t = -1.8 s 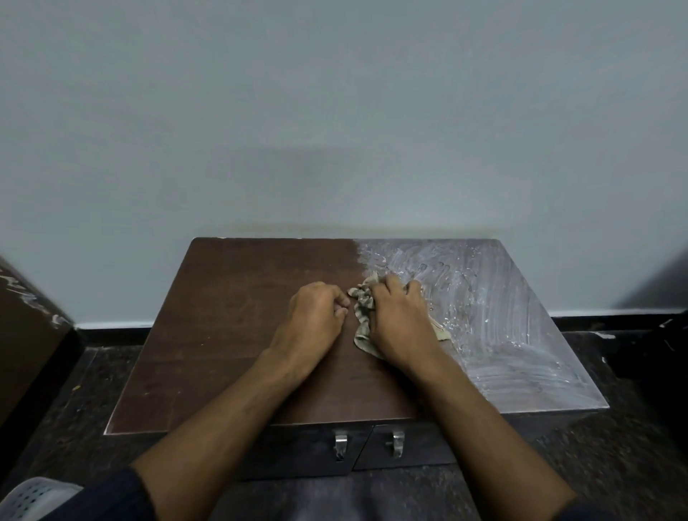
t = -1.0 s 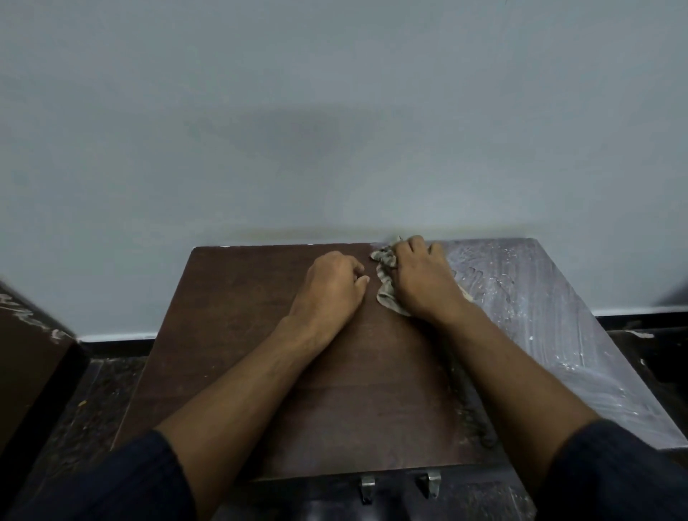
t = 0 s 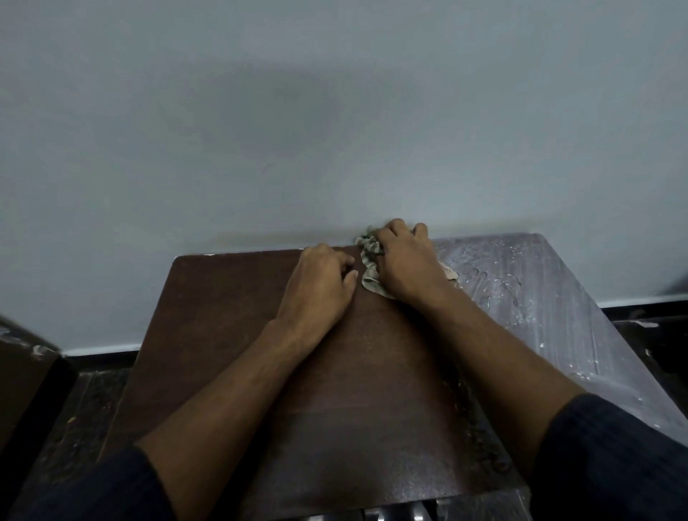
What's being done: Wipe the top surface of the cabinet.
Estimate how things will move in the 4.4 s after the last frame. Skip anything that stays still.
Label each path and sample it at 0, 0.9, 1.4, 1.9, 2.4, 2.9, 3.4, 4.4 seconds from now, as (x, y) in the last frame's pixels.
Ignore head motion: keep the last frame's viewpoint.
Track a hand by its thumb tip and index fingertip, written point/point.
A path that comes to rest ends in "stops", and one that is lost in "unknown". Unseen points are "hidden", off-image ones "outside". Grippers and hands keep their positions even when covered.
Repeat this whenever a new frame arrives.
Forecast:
crumpled beige patterned cloth: (376, 263) (421, 366) (414, 418) (436, 429) (450, 413) (479, 421) (475, 395) (430, 281)
left hand: (356, 264)/(353, 252) (378, 355)/(381, 335) (390, 374)/(395, 373) (406, 390)/(410, 377) (431, 382)/(434, 388) (446, 379)/(448, 364) (443, 359)/(447, 348) (395, 280)/(407, 269)
right hand: (378, 248)/(376, 228) (433, 364)/(425, 330) (421, 421)/(412, 383) (450, 441)/(440, 397) (464, 416)/(455, 379) (492, 424)/(484, 383) (471, 409)/(484, 365) (434, 279)/(418, 255)

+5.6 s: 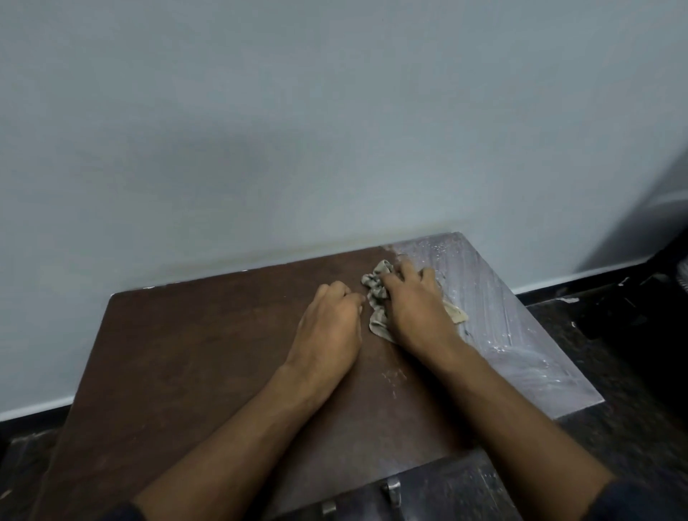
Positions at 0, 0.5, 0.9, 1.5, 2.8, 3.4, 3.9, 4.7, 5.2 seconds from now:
crumpled beige patterned cloth: (382, 298) (382, 357) (401, 392) (458, 386) (391, 262) (406, 297) (427, 344) (459, 378) (480, 388)
left hand: (357, 302)/(365, 298) (361, 346)/(369, 350) (382, 354)/(389, 352) (421, 360)/(425, 347) (386, 276)/(385, 263) (383, 283)/(384, 280) (394, 328)/(397, 328) (414, 351)/(419, 349) (434, 348)/(441, 350)
right hand: (388, 296)/(381, 273) (383, 361)/(379, 328) (403, 410)/(398, 366) (470, 401)/(463, 358) (392, 252)/(383, 238) (406, 296)/(390, 277) (436, 341)/(414, 319) (467, 389)/(451, 348) (487, 407)/(478, 363)

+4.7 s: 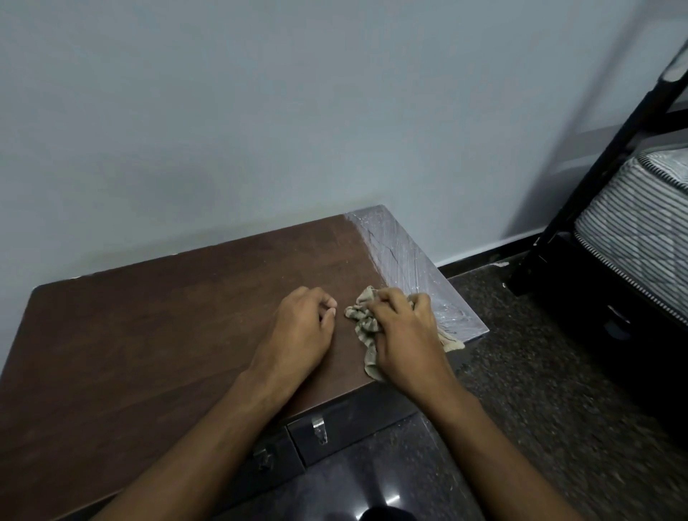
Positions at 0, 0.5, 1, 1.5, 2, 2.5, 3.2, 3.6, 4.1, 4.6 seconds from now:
crumpled beige patterned cloth: (370, 327) (387, 332) (401, 333) (398, 312) (396, 283) (376, 284) (353, 234) (346, 229) (334, 249) (370, 281)
left hand: (330, 308)/(335, 306) (348, 303)/(354, 304) (362, 296)/(365, 295) (374, 291)/(375, 283) (366, 278)/(368, 271) (362, 262)/(361, 249) (345, 238)/(344, 225) (323, 227)/(330, 215) (315, 245)/(321, 230) (356, 277)/(359, 258)
right hand: (377, 334)/(363, 302) (393, 347)/(386, 312) (408, 353)/(399, 309) (405, 311)/(394, 284) (401, 274)/(392, 251) (378, 279)/(369, 254) (353, 234)/(353, 213) (345, 233)/(346, 213) (337, 255)/(332, 232) (372, 284)/(368, 260)

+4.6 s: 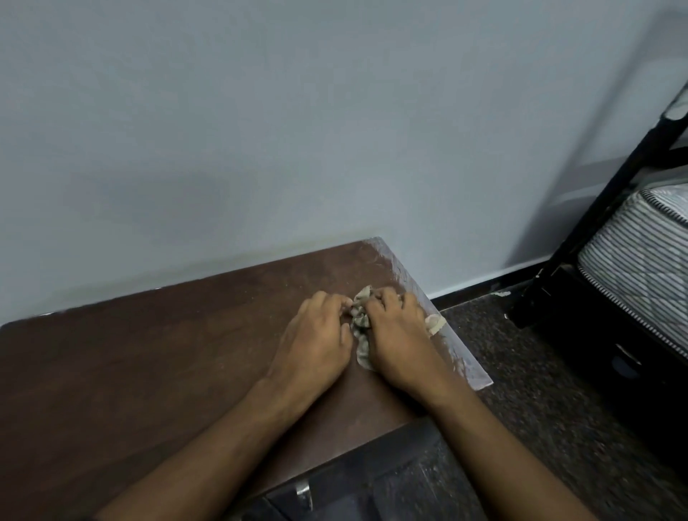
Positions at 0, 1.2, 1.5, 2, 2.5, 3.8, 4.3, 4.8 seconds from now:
crumpled beige patterned cloth: (364, 322) (389, 392) (443, 361) (446, 367) (412, 314) (363, 247) (389, 325) (407, 327)
left hand: (349, 320)/(353, 298) (363, 353)/(383, 341) (423, 357)/(430, 348) (419, 346)/(426, 346) (395, 307)/(401, 298) (356, 259)/(355, 250) (369, 295)/(376, 292) (384, 333)/(390, 323)
right hand: (366, 326)/(362, 299) (388, 421)/(384, 367) (444, 374)/(448, 331) (448, 382)/(447, 341) (421, 309)/(415, 288) (365, 243)/(370, 229) (391, 317)/(383, 302) (421, 322)/(415, 307)

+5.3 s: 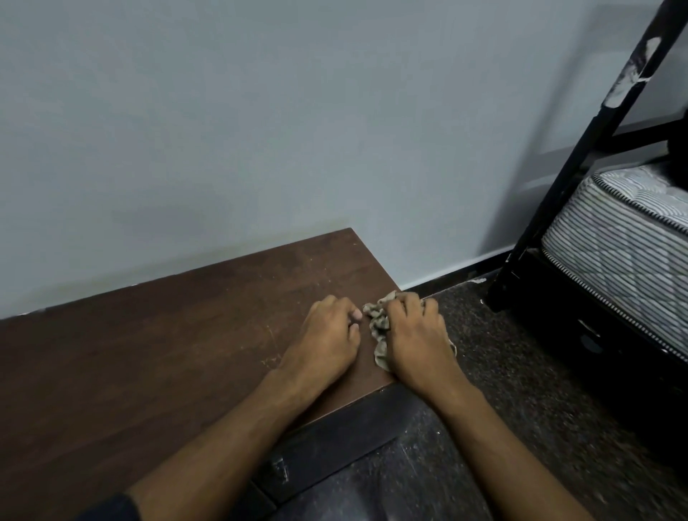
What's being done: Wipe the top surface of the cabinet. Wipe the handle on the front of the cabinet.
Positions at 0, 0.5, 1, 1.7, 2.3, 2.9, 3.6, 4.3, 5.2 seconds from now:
crumpled beige patterned cloth: (382, 327) (372, 356) (264, 418) outside outside outside (276, 420) (276, 428) (199, 518)
left hand: (356, 322)/(363, 318) (346, 342)/(353, 336) (205, 459)/(208, 448) outside outside outside outside (114, 510)/(124, 507) outside/(183, 510)
right hand: (392, 328)/(387, 310) (385, 358)/(375, 334) (275, 429)/(265, 391) outside outside outside/(27, 517) (293, 433)/(282, 400) (291, 444)/(266, 414) outside/(202, 497)

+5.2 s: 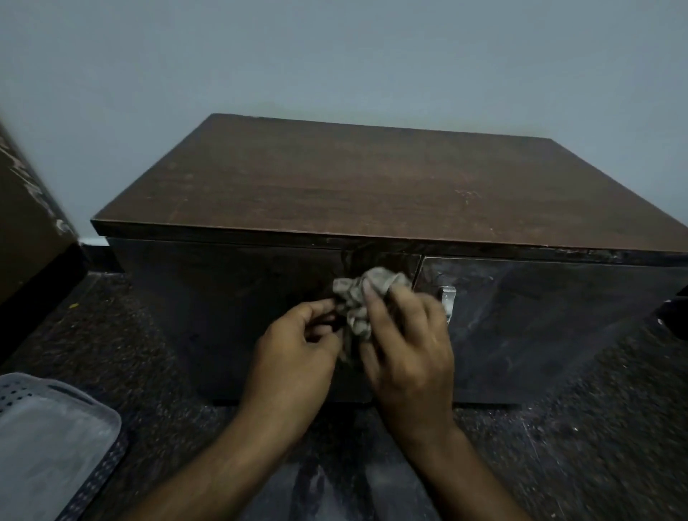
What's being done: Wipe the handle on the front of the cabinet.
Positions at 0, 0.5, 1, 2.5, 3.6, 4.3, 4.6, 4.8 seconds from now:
crumpled beige patterned cloth: (363, 300) (368, 290) (374, 315) (383, 340) (389, 305) (371, 268) (381, 314) (378, 329)
left hand: (336, 329)/(342, 296) (331, 315)/(342, 286) (354, 314)/(362, 301) (379, 304)/(376, 309) (373, 307)/(372, 304) (366, 309)/(376, 322) (362, 306)/(363, 303) (360, 304)/(361, 303)
right hand: (370, 316)/(372, 282) (369, 306)/(371, 277) (377, 343)/(388, 306) (391, 318)/(396, 320) (412, 280)/(412, 291) (376, 267)/(382, 247) (390, 296)/(398, 279) (376, 319)/(383, 298)

